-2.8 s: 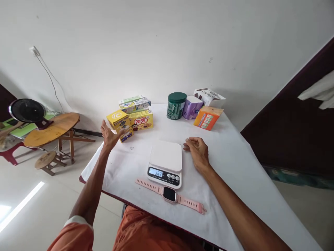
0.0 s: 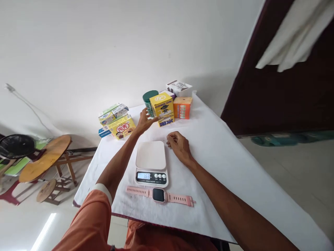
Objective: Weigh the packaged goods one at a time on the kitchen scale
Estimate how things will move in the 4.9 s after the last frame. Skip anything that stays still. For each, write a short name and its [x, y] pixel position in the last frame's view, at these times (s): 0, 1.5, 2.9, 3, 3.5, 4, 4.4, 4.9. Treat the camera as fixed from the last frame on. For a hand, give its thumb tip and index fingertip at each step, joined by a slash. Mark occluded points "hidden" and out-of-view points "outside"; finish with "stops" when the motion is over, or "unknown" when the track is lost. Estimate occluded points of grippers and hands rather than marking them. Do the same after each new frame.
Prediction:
small yellow and white box: [107, 119] [109, 118] [152, 154] [152, 153] [150, 152] [184, 112] [188, 120] [186, 124]
right hand: [166, 136]/[167, 138] [164, 139]/[166, 140] [165, 139]/[165, 140] [165, 139]/[165, 140] [168, 136]/[168, 137] [172, 140]/[170, 141] stops

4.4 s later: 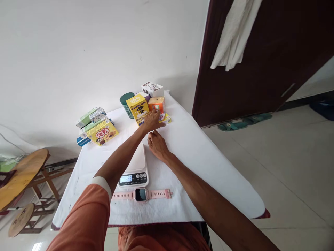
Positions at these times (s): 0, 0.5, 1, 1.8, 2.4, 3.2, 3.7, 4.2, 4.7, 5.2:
small white and blue box: [98, 115] [99, 114] [100, 115] [131, 152] [130, 153] [163, 115] [159, 119] stops
yellow cream puff snack box: [103, 132] [103, 132] [103, 132] [103, 132] [103, 132] [103, 132] [103, 132] [105, 132] [104, 134] [128, 149]
left hand: [165, 125]/[162, 117] [102, 116]/[96, 109] [104, 119]/[99, 116] [135, 160]/[129, 149] [130, 160]/[128, 148] [161, 121]/[157, 113] [107, 133]/[103, 125] [106, 131]/[99, 124] [101, 138]/[98, 134] [125, 153]/[121, 145]

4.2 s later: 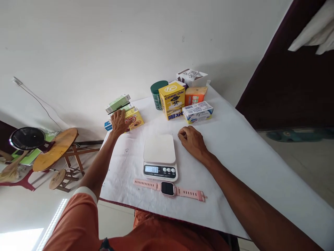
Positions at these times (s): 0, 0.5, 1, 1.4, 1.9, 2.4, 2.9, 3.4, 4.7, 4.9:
yellow cream puff snack box: [132, 120] [132, 121] [161, 140] [160, 140] [173, 109] [160, 115] [172, 115] stops
light green toothpaste box: [118, 103] [118, 103] [118, 103] [118, 103] [118, 103] [118, 103] [118, 103] [121, 102] [132, 118] [158, 144]
left hand: [134, 118]/[126, 111] [128, 125]/[125, 120] [157, 143]/[151, 134] [152, 142]/[150, 129] [165, 112]/[163, 103] [152, 115]/[154, 107] [168, 113]/[166, 102] [125, 110]/[118, 100] [124, 128]/[118, 120] [146, 150]/[142, 140]
right hand: [180, 134]/[179, 136] [181, 134]/[178, 136] [180, 134]/[178, 136] [180, 134]/[178, 135] [180, 138]/[180, 139] [189, 140]/[190, 143] stops

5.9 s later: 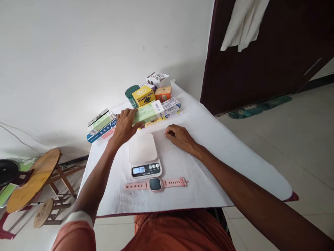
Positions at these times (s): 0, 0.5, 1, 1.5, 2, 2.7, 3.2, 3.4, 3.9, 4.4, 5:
light green toothpaste box: [148, 112] [150, 104] [152, 103] [146, 109] [146, 109] [143, 108] stops
black and silver toothpaste box: [98, 117] [98, 117] [98, 117] [98, 117] [103, 115] [96, 112] [136, 140] [143, 144] [155, 137] [178, 118] [168, 126]
left hand: [144, 122]/[139, 112] [146, 111]/[141, 102] [141, 115]/[141, 107] [110, 112]/[105, 110] [102, 118]/[99, 119] [96, 113]/[93, 114] [133, 142]/[131, 140] [141, 149]/[139, 144] [150, 142]/[148, 138] [173, 126]/[170, 122] [108, 132]/[106, 127]
right hand: [167, 135]/[167, 136] [167, 135]/[167, 137] [165, 137]/[167, 139] [165, 136]/[167, 138] [160, 122]/[164, 119] [151, 109]/[148, 100] [166, 136]/[169, 135] [169, 138]/[171, 139] [180, 123]/[182, 124] [183, 122]/[184, 127] [170, 129]/[175, 138]

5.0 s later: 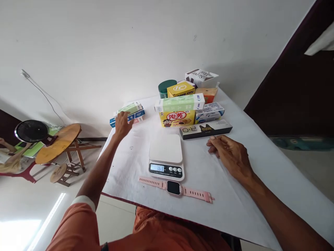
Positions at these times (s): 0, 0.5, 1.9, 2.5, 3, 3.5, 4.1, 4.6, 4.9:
light green toothpaste box: [129, 109] [132, 107] [175, 141] [215, 120] [208, 123] stops
blue toothpaste box: [130, 116] [130, 116] [130, 116] [130, 116] [130, 116] [131, 115] [131, 116] [149, 145] [158, 145]
left hand: [132, 120]/[131, 114] [130, 113]/[127, 108] [164, 148]/[165, 137] [202, 126]/[199, 116] [133, 122]/[132, 114] [128, 123]/[122, 115] [125, 128]/[121, 121] [136, 155]/[134, 144] [146, 155]/[145, 140]
right hand: [209, 135]/[210, 146] [212, 134]/[211, 146] [222, 130]/[222, 143] [218, 133]/[210, 129] [210, 138]/[209, 137] [210, 138]/[210, 142] stops

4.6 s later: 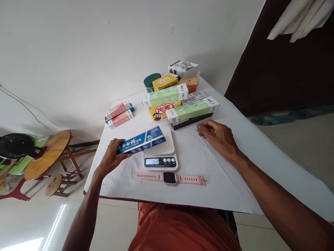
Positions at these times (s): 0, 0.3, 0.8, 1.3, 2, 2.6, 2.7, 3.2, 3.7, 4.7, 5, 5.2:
blue toothpaste box: [141, 142] [150, 140] [157, 137] [191, 101] [184, 105] stops
pink toothpaste box: [117, 110] [117, 110] [117, 110] [117, 110] [118, 109] [115, 106] [116, 110] [158, 138] [159, 137] [180, 97] stops
left hand: [129, 153]/[126, 143] [140, 152]/[137, 137] [151, 145]/[149, 133] [190, 107]/[182, 97] [115, 116]/[112, 107] [115, 114]/[110, 108] [115, 118]/[110, 112] [155, 149]/[151, 136] [155, 146]/[153, 135] [130, 103]/[128, 99] [119, 112]/[115, 107] [121, 113]/[118, 110]
right hand: [198, 128]/[197, 130] [198, 127]/[197, 130] [205, 122]/[204, 126] [214, 116]/[211, 121] [199, 126]/[201, 129] [199, 124]/[201, 128] [199, 125]/[200, 128] [201, 127]/[201, 130] [205, 123]/[204, 127] [203, 124]/[202, 128] [199, 125]/[200, 129] [200, 125]/[200, 130]

